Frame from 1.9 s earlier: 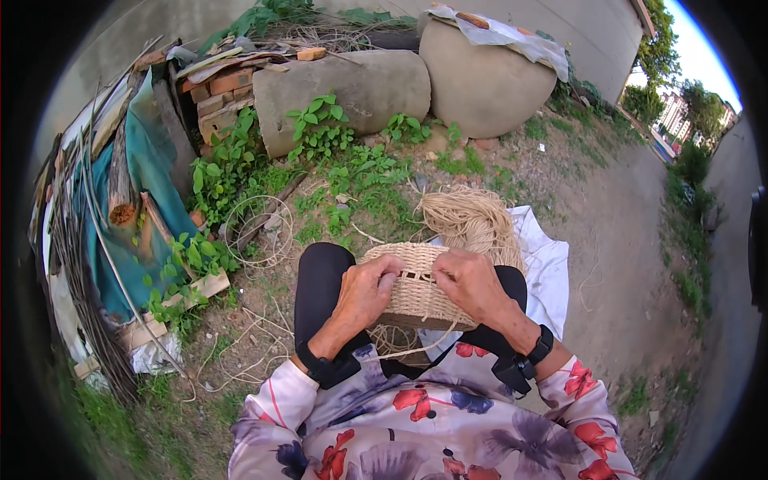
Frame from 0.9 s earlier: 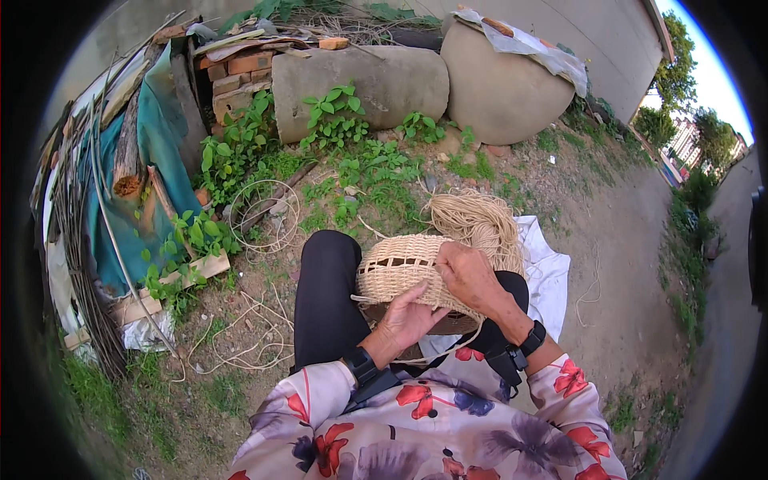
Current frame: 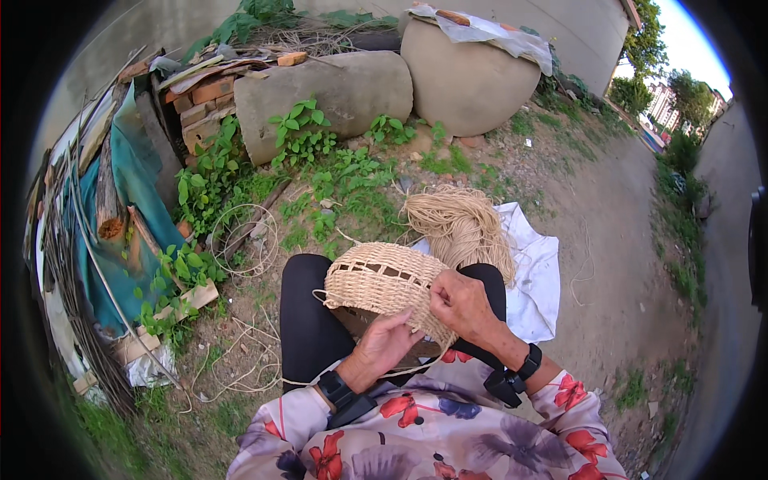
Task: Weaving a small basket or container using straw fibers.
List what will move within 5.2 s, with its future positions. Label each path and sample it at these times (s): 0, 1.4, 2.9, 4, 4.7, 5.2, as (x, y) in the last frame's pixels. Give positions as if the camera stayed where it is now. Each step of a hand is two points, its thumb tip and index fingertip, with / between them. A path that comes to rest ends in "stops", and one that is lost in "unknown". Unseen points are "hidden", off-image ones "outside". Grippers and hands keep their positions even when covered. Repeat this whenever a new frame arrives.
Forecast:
small woven straw basket: (386, 288) (408, 303) (407, 288) (408, 287) (404, 286) (411, 287)
long straw weaving strand: (414, 367) (415, 356) (412, 349) (337, 343) (244, 248) (396, 280)
left hand: (407, 311)/(417, 296) (414, 270)/(401, 263) (379, 280)/(377, 276) (374, 276)/(384, 268) (170, 211)/(170, 204) (366, 269)/(367, 266)
right hand: (436, 295)/(441, 293) (415, 244)/(420, 233) (444, 260)/(441, 262) stops

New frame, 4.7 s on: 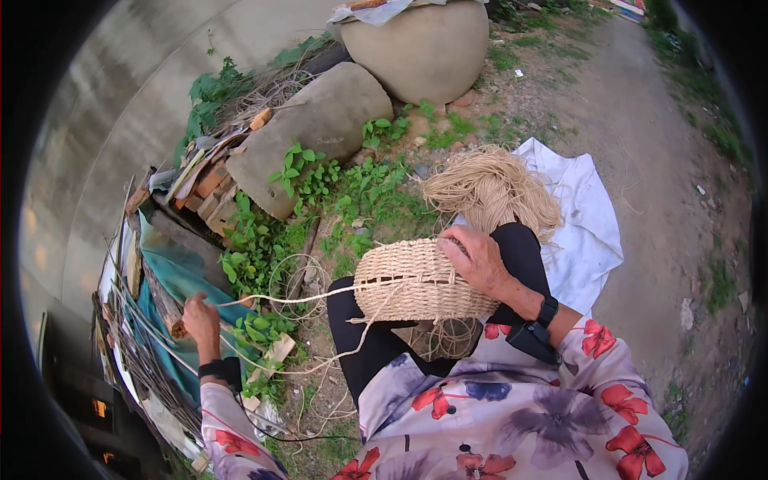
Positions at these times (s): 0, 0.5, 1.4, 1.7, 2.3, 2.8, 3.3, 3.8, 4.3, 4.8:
small woven straw basket: (420, 282) (425, 281) (420, 278) (415, 279) (407, 287) (404, 286) (394, 288) (398, 286) (395, 286) (396, 292)
long straw weaving strand: (288, 299) (409, 280) (405, 280) (401, 281) (399, 284) (353, 347) (424, 336) (357, 365) stops
left hand: (215, 296)/(213, 291) (378, 281)/(377, 278) (381, 298)/(380, 290) (380, 289)/(378, 289) (384, 290)/(381, 291) (366, 289)/(364, 279) (403, 327)/(405, 320) (422, 302)/(432, 279) (408, 301)/(418, 270) (420, 306)/(429, 275)
right hand: (445, 243)/(449, 242) (445, 244)/(448, 243) (453, 283)/(446, 276) (444, 282)/(435, 275) (426, 275)/(416, 275) (367, 320)/(343, 267) (415, 270)/(419, 268) (416, 267)/(422, 265) (419, 274)/(421, 270) (411, 281)/(401, 279)

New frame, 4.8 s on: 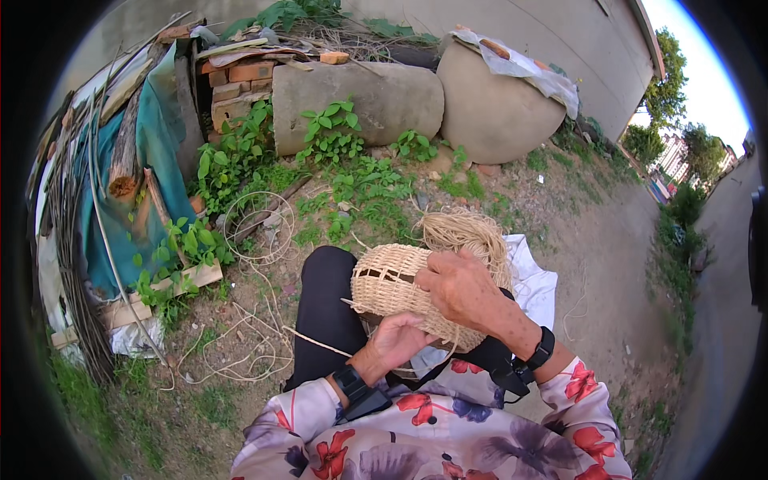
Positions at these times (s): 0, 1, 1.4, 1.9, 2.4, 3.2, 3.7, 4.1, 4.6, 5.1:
small woven straw basket: (408, 293) (408, 298) (414, 301) (424, 298) (421, 298) (419, 298) (418, 299) (427, 306) (422, 298) (416, 295)
long straw weaving strand: (324, 346) (330, 345) (441, 358) (419, 374) (420, 367) (428, 364) (431, 363) (442, 358) (403, 349) (409, 344)
left hand: (420, 316)/(436, 293) (435, 333)/(450, 312) (424, 370)/(430, 367) (403, 352)/(407, 347) (393, 320)/(412, 300) (415, 323)/(421, 305) (413, 338)/(418, 330) (431, 277)/(435, 260) (386, 270)/(372, 279) (389, 263)/(380, 271)
right hand: (436, 291)/(429, 285) (449, 305)/(449, 298) (451, 291)/(457, 288) (462, 277)/(468, 276) (466, 303)/(467, 299) (454, 259)/(452, 265) (452, 308)/(448, 298) (457, 288)/(456, 287) (460, 310)/(459, 302) (456, 314)/(455, 305)

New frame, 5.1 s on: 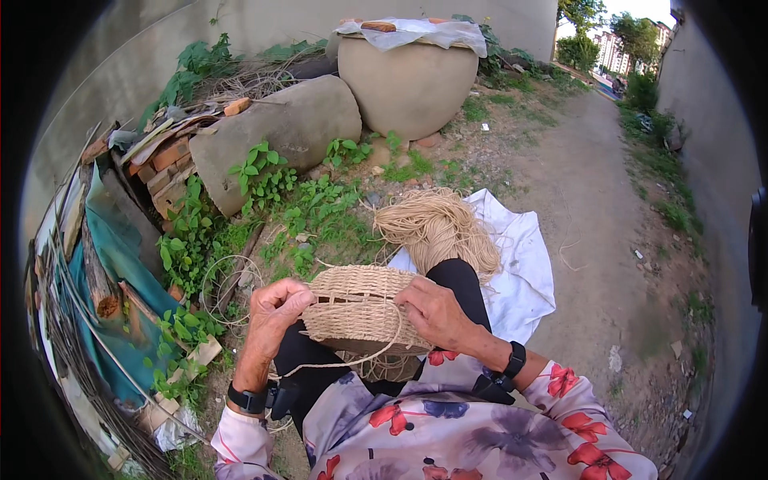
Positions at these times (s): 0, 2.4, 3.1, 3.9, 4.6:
small woven straw basket: (362, 307) (360, 310) (363, 305) (365, 300) (391, 304)
long straw weaving strand: (366, 358) (387, 349) (313, 364) (307, 360) hidden
left hand: (310, 294)/(309, 303) (355, 338)/(355, 338) (353, 300)/(384, 287) (349, 218)/(382, 197) (375, 335)/(367, 315)
right hand: (410, 310)/(404, 302) (396, 289)/(395, 286) (388, 292)/(386, 288) (371, 292)/(373, 288) (346, 306)/(347, 300)

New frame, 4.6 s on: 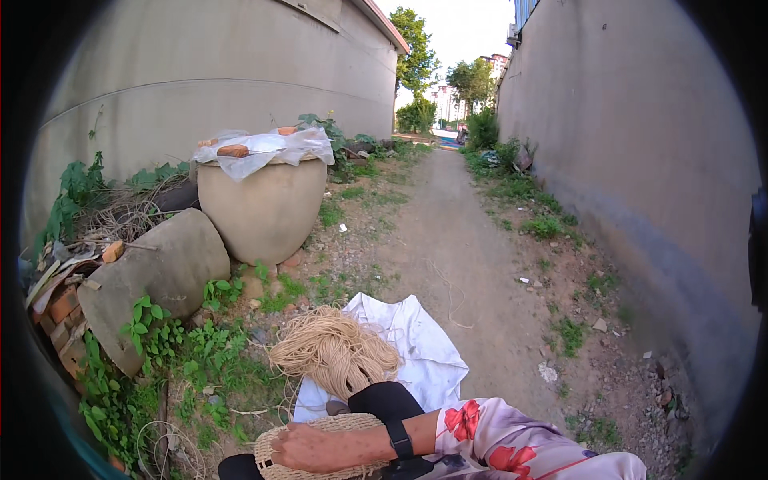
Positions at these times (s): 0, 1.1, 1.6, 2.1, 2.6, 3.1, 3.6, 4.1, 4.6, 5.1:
small woven straw basket: (324, 446) (315, 439) (318, 452) (318, 453) (319, 453) (318, 447) (315, 444) (319, 443) (320, 431) (301, 435)
left hand: (324, 474)/(306, 459) (274, 464)/(266, 448) (237, 464)/(242, 460) (243, 465)/(244, 461) (233, 465)/(231, 463) (230, 466)/(226, 470) outside (278, 478)/outside (307, 465)/(298, 473) outside
right hand: (291, 466)/(288, 461) (269, 464)/(260, 465) (352, 405)/(352, 394) (359, 405)/(361, 398) (360, 405)/(361, 398) (362, 405)/(362, 396) (360, 453)/(343, 419) (352, 423)/(345, 408) (364, 390)/(357, 401) (357, 431)/(347, 434)

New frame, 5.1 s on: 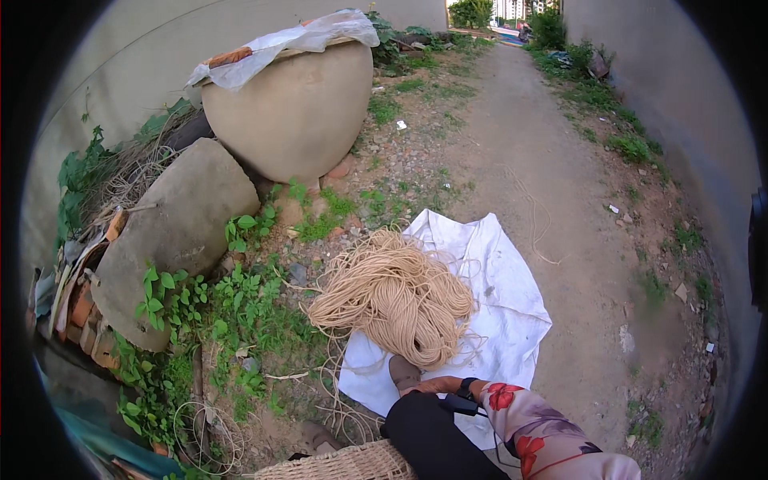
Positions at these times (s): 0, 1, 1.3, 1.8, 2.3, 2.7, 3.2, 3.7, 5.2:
small woven straw basket: (336, 466) outside outside outside outside outside outside (350, 468) (357, 479)
left hand: outside outside outside outside outside outside outside outside/(265, 471) outside
right hand: (415, 399)/(403, 399) (494, 353)/(497, 323) (636, 304)/(641, 248) (387, 446)/(377, 422) (387, 444)/(377, 418) (367, 447)/(360, 423) (364, 447)/(352, 420) (365, 443)/(352, 417) (411, 449)/(403, 441)

